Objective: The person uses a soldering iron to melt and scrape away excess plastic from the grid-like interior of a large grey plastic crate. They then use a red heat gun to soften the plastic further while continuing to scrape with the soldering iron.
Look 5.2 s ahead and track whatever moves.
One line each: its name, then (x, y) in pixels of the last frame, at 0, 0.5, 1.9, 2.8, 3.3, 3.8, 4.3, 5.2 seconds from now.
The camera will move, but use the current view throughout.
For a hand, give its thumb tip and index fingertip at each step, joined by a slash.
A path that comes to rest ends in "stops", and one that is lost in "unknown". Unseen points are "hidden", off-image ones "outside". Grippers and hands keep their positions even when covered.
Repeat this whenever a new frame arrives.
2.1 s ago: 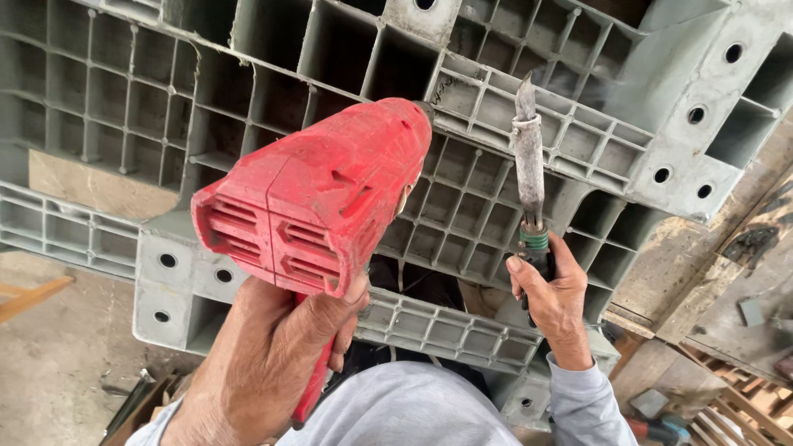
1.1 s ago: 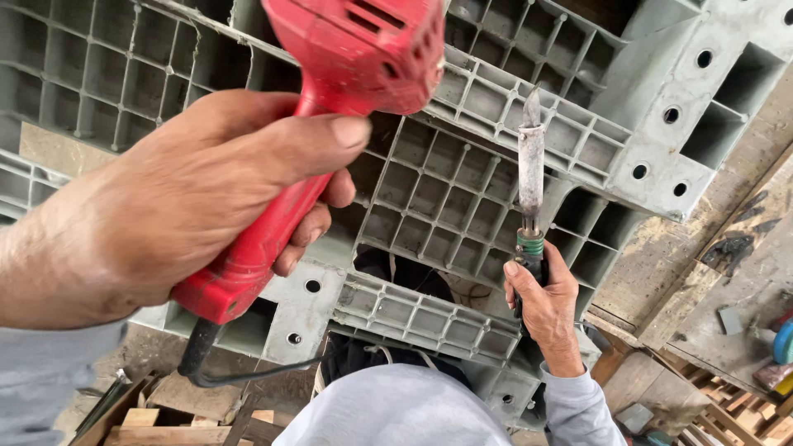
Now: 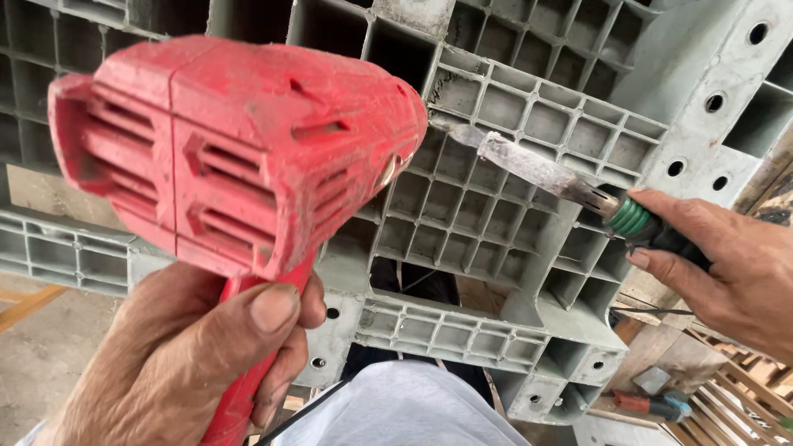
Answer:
red heat gun: (254, 180) (257, 203) (258, 202) (252, 200) (275, 203) stops
soldering iron with green and black handle: (589, 196) (571, 166) (583, 165) (554, 189) (559, 186) (556, 208) (532, 219) (517, 212)
left hand: (281, 291)/(290, 302) (281, 310)/(296, 270) (286, 304)/(294, 259) (278, 309)/(302, 255) (284, 319)/(310, 307) (277, 319)/(310, 303) (282, 319)/(314, 296) (276, 315)/(309, 302)
right hand: (629, 259)/(634, 201) (618, 219)/(613, 155) (635, 215)/(628, 158) (589, 256)/(602, 182) (593, 256)/(607, 180) (579, 288)/(602, 209) (549, 303)/(570, 225) (532, 293)/(551, 216)

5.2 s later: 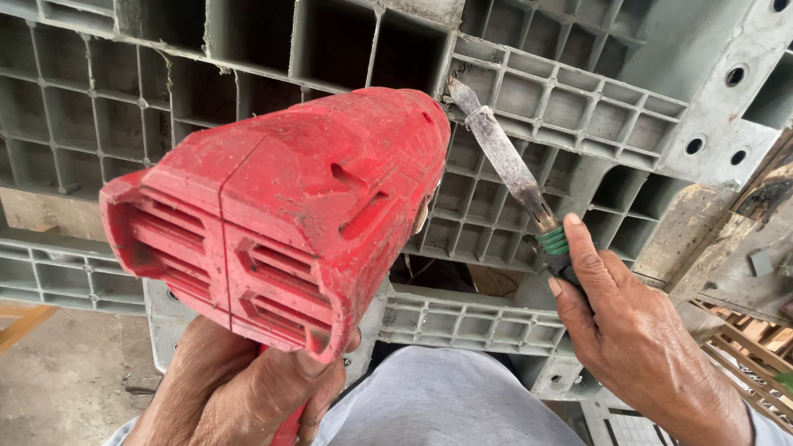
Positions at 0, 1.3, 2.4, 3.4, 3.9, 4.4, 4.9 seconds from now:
red heat gun: (292, 223) (282, 211) (290, 209) (288, 215) (285, 214) (293, 220) (299, 230)
soldering iron with green and black handle: (538, 208) (532, 209) (535, 211) (550, 204) (566, 187) (595, 150) (612, 116)
left hand: (311, 347)/(334, 315) (307, 342)/(336, 272) (318, 325)/(332, 273) (313, 338)/(345, 281) (312, 329)/(346, 279) (306, 343)/(339, 288) (318, 342)/(326, 271)
right hand: (554, 291)/(573, 211) (546, 291)/(564, 206) (556, 297)/(571, 211) (576, 287)/(586, 204) (615, 269)/(612, 188) (671, 216)/(644, 154) (725, 164)/(658, 100)

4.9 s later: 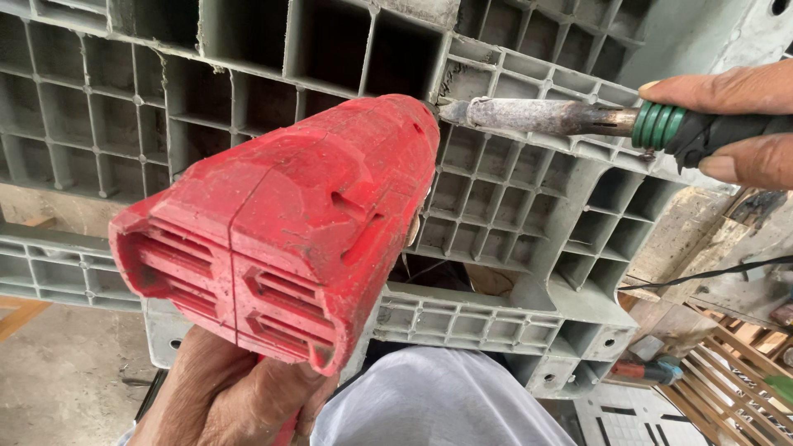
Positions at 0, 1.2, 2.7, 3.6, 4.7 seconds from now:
red heat gun: (295, 235) (302, 238) (290, 239) (303, 225) (325, 228)
soldering iron with green and black handle: (605, 120) (619, 131) (576, 160) (570, 179) (534, 207)
left hand: (314, 349)/(321, 274) (318, 351)/(335, 289) (322, 345)/(343, 328) (333, 339)/(353, 328) (348, 332)/(368, 318)
right hand: (713, 170)/(650, 105) (722, 188)/(669, 120) (633, 218)/(611, 152) (613, 253)/(620, 176) (569, 277)/(570, 198)

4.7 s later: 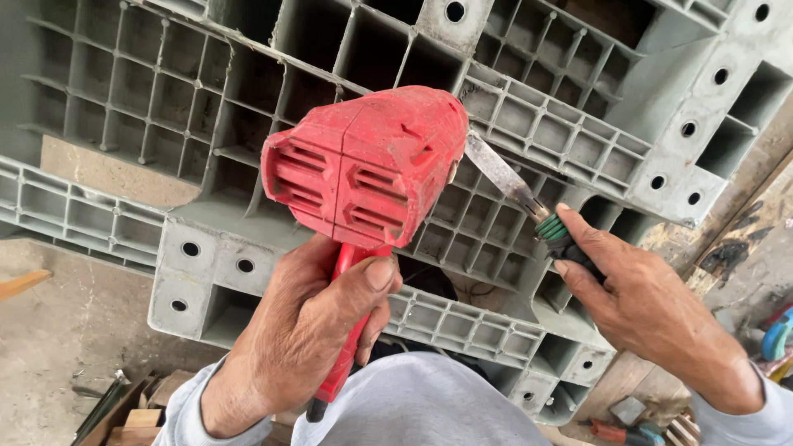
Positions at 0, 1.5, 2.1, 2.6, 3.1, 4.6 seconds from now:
red heat gun: (365, 186) (339, 201) (366, 189) (379, 201) (395, 207) (377, 189)
soldering iron with green and black handle: (533, 207) (511, 194) (488, 223) (485, 217) (476, 218) (515, 208)
left hand: (382, 264)/(388, 273) (367, 269)/(382, 282) (378, 269)/(374, 285) (370, 292)/(365, 291) (381, 303)/(384, 298) (364, 285)/(366, 284)
right hand: (560, 270)/(564, 202) (520, 247)/(539, 203) (515, 267)/(473, 245) (497, 267)/(459, 236) (495, 270)/(447, 238) (511, 272)/(536, 225)

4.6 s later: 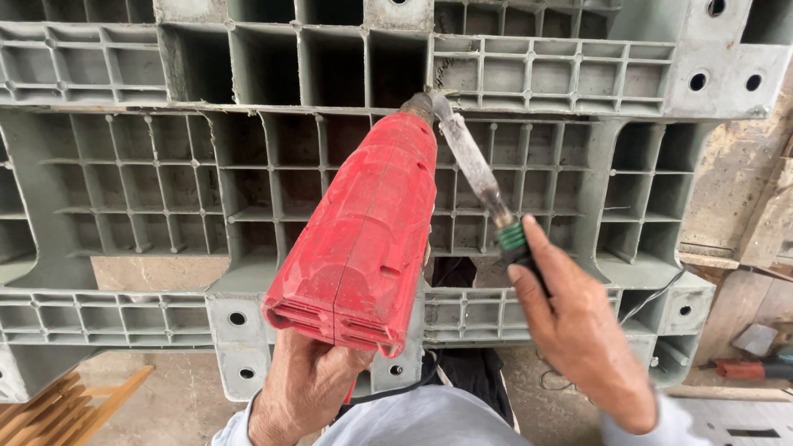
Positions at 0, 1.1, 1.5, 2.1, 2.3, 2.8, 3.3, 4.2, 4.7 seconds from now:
red heat gun: (359, 242) (358, 234) (358, 232) (355, 230) (353, 226) (358, 241) (344, 235) stops
soldering iron with green and black handle: (499, 211) (546, 166) (549, 178) (584, 150) (625, 141) (556, 236) (519, 236) stops
left hand: (372, 334)/(376, 330) (372, 325)/(375, 320) (373, 326)/(377, 320) (369, 316)/(374, 317) (368, 313)/(379, 314) (386, 308)/(396, 313) (380, 290)/(390, 243) (393, 285)/(397, 245) (393, 289)/(398, 247)
right hand: (513, 273)/(526, 220) (588, 228)/(594, 166) (591, 236)/(589, 171) (651, 202)/(630, 139) (678, 198)/(667, 136) (545, 293)/(555, 251) (512, 294)/(520, 249) stops

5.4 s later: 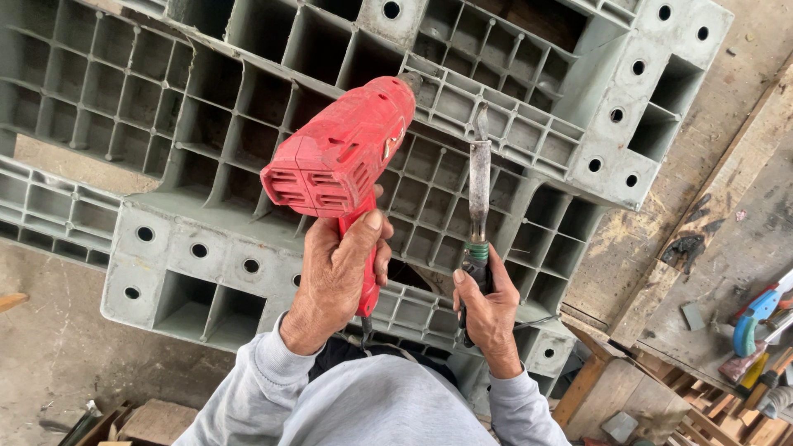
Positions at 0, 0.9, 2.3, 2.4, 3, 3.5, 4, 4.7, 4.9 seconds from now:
red heat gun: (343, 161) (345, 142) (364, 128) (367, 129) (374, 130) (372, 139) (370, 129) stops
soldering iron with green and black handle: (478, 228) (468, 229) (466, 232) stops
left hand: (372, 214)/(382, 193) (372, 198)/(381, 180) (380, 189)/(390, 190) (383, 190)/(393, 185) (390, 192)/(399, 185) (392, 192)/(397, 191) (387, 191)/(394, 183) stops
right hand: (458, 273)/(476, 239) (449, 275)/(468, 241) (448, 277)/(465, 245) (448, 277)/(464, 245) (446, 276)/(461, 243) stops

